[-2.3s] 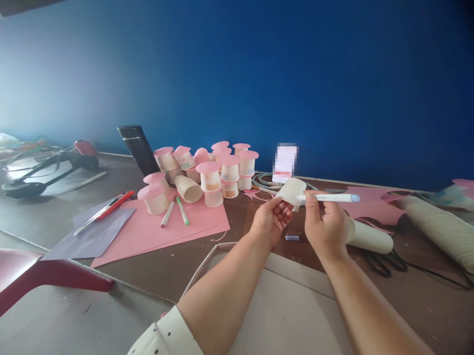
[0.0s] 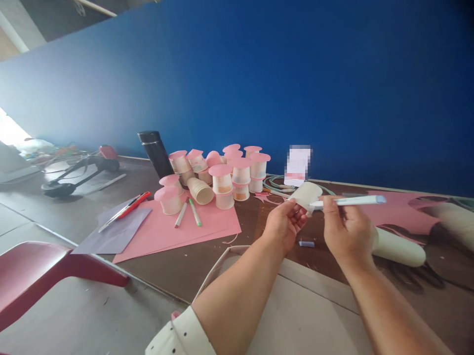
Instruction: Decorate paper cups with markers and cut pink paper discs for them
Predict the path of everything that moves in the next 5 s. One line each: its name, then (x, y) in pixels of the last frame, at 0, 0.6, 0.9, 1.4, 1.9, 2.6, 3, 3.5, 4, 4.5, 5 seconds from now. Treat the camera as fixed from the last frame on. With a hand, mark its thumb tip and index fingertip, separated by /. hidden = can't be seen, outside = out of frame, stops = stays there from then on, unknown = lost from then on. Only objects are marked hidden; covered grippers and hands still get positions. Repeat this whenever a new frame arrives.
white paper cup: (306, 196) (307, 196) (308, 197) (307, 196) (306, 196) (318, 197) (304, 192) (306, 193) (306, 193) (306, 192) (308, 189)
white marker with pale blue end: (348, 201) (341, 202) (340, 202) (342, 202) (360, 205) (347, 211) (342, 205) (345, 202) (360, 205) (348, 203) (349, 209)
left hand: (295, 200)/(298, 200) (293, 200)/(297, 200) (296, 200)/(299, 202) (298, 199)/(300, 201) (294, 199)/(297, 200) (311, 203)/(311, 205) (304, 199)/(303, 200) (305, 199)/(303, 202) (304, 199)/(303, 201) (306, 200)/(305, 201) (312, 201)/(315, 202)
right hand: (325, 199)/(321, 199) (322, 199)/(319, 199) (321, 200)/(316, 198) (321, 200)/(317, 198) (341, 197)/(335, 190) (329, 194)/(324, 196) (320, 202)/(315, 197) (322, 199)/(318, 196) (331, 199)/(325, 194) (325, 199)/(320, 196) (334, 192)/(336, 193)

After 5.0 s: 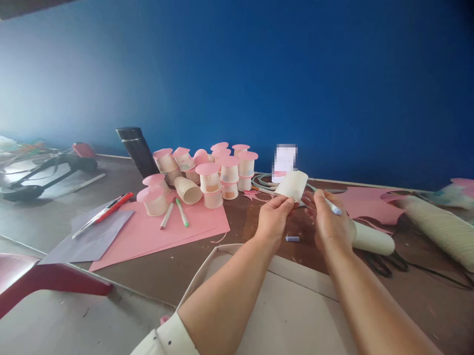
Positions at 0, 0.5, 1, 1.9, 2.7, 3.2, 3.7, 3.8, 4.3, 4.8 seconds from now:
white paper cup: (293, 185) (309, 193) (291, 194) (292, 193) (290, 193) (289, 194) stops
white marker with pale blue end: (330, 204) (345, 213) (338, 205) (330, 203) (334, 203) (329, 200) (335, 202) (332, 200) (335, 201) (339, 201)
left hand: (297, 197)/(299, 198) (294, 194)/(303, 202) (277, 194)/(284, 193) (283, 195)/(288, 190) (278, 194)/(283, 191) (277, 194)/(283, 191) (274, 194)/(281, 193) stops
right hand: (317, 188)/(319, 189) (321, 185)/(305, 189) (323, 191)/(326, 183) (308, 199)/(305, 195) (312, 198)/(308, 193) (306, 198)/(303, 196) (311, 197)/(308, 193) (310, 197)/(307, 194) (312, 197)/(308, 194) (316, 197)/(312, 193)

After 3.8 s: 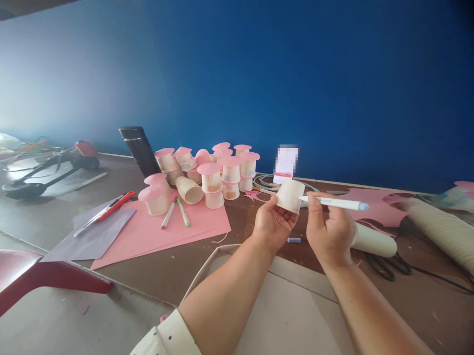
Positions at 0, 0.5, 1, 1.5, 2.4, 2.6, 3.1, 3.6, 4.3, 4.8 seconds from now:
white marker with pale blue end: (335, 202) (337, 203) (342, 202) (338, 202) (329, 205) (321, 205) (339, 207) (326, 204) (335, 207) (330, 203)
left hand: (275, 195)/(283, 194) (275, 196)/(284, 195) (274, 197)/(281, 195) (275, 198)/(283, 196) (283, 197)/(286, 191) (285, 198)/(288, 191) (286, 198)/(288, 191) (295, 201)/(295, 192) (299, 203)/(299, 194) (301, 206)/(304, 199)

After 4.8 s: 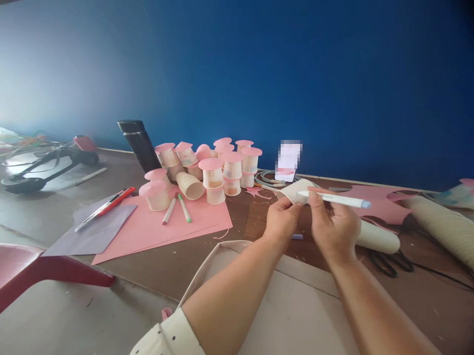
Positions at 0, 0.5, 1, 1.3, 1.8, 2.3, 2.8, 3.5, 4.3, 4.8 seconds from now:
white paper cup: (298, 191) (300, 189) (314, 200) (294, 191) (294, 190) (296, 190) (295, 190) (296, 190) stops
white marker with pale blue end: (335, 199) (345, 203) (355, 202) (362, 202) (343, 199) (340, 198) (341, 199) (340, 199) (332, 199) (347, 197)
left hand: (304, 202)/(307, 195) (306, 201)/(308, 192) (300, 196)/(305, 200) (285, 195)/(286, 193) (286, 195)/(289, 192) (286, 194)/(289, 191) (286, 194)/(289, 191) (288, 195)/(291, 191) (296, 196)/(298, 196) (294, 195)/(296, 195)
right hand: (313, 194)/(310, 189) (337, 186)/(333, 186) unknown

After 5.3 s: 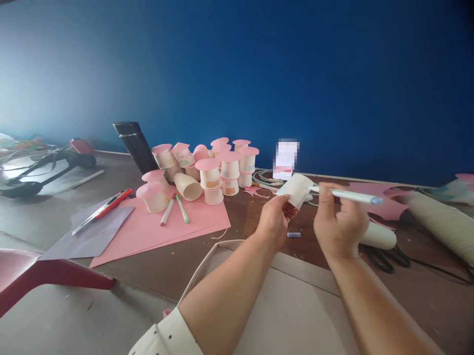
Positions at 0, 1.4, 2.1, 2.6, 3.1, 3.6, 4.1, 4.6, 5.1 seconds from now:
white paper cup: (295, 189) (293, 196) (297, 197) (298, 195) (289, 194) (290, 194) (289, 197) (290, 199) (292, 200)
white marker with pale blue end: (347, 194) (351, 194) hidden hidden (341, 199) (338, 197) (343, 198) (333, 197) (347, 198)
left hand: (288, 194)/(290, 191) (280, 198)/(273, 204) (282, 197)/(282, 197) (309, 201)/(306, 195) (291, 195)/(287, 190) (292, 196)/(288, 189) (286, 196)/(282, 193) stops
right hand: (324, 189)/(320, 185) (327, 188)/(322, 185) (313, 189)/(307, 183) (307, 191)/(306, 188) (322, 191)/(320, 181) (317, 190)/(313, 185) (319, 191)/(314, 188) (317, 191)/(311, 190) (322, 190)/(317, 188)

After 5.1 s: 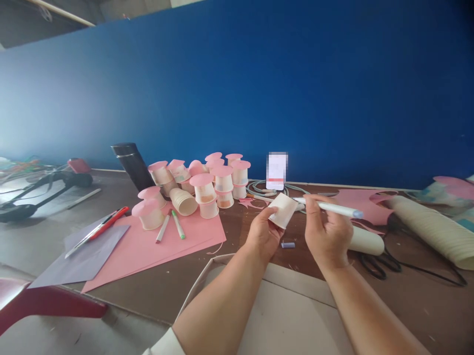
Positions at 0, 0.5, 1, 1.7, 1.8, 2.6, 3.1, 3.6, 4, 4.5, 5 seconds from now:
white paper cup: (282, 210) (280, 209) (280, 209) (285, 209) (286, 209) (277, 207) (278, 207) (273, 205) (252, 201) (256, 202) (259, 206)
white marker with pale blue end: (329, 207) (322, 206) (319, 206) hidden hidden (317, 207) (314, 207) (324, 208) (333, 202) (322, 203) (308, 206)
left hand: (278, 208)/(276, 203) (275, 206)/(274, 203) (272, 206)/(272, 203) (275, 204)/(278, 202) (278, 201)/(282, 199) (277, 207)/(274, 201) (278, 207)/(275, 201) (259, 197)/(273, 196) (237, 199)/(243, 197) (242, 195)/(246, 202) (244, 203)/(248, 206)
right hand: (307, 201)/(303, 198) (304, 201)/(301, 201) (303, 201)/(300, 200) (298, 199)/(294, 196) (299, 200)/(295, 197) (300, 201)/(295, 199) (299, 203)/(294, 199) (313, 196)/(310, 190) (323, 194)/(317, 191) (315, 194)/(306, 196) (299, 196)/(293, 204)

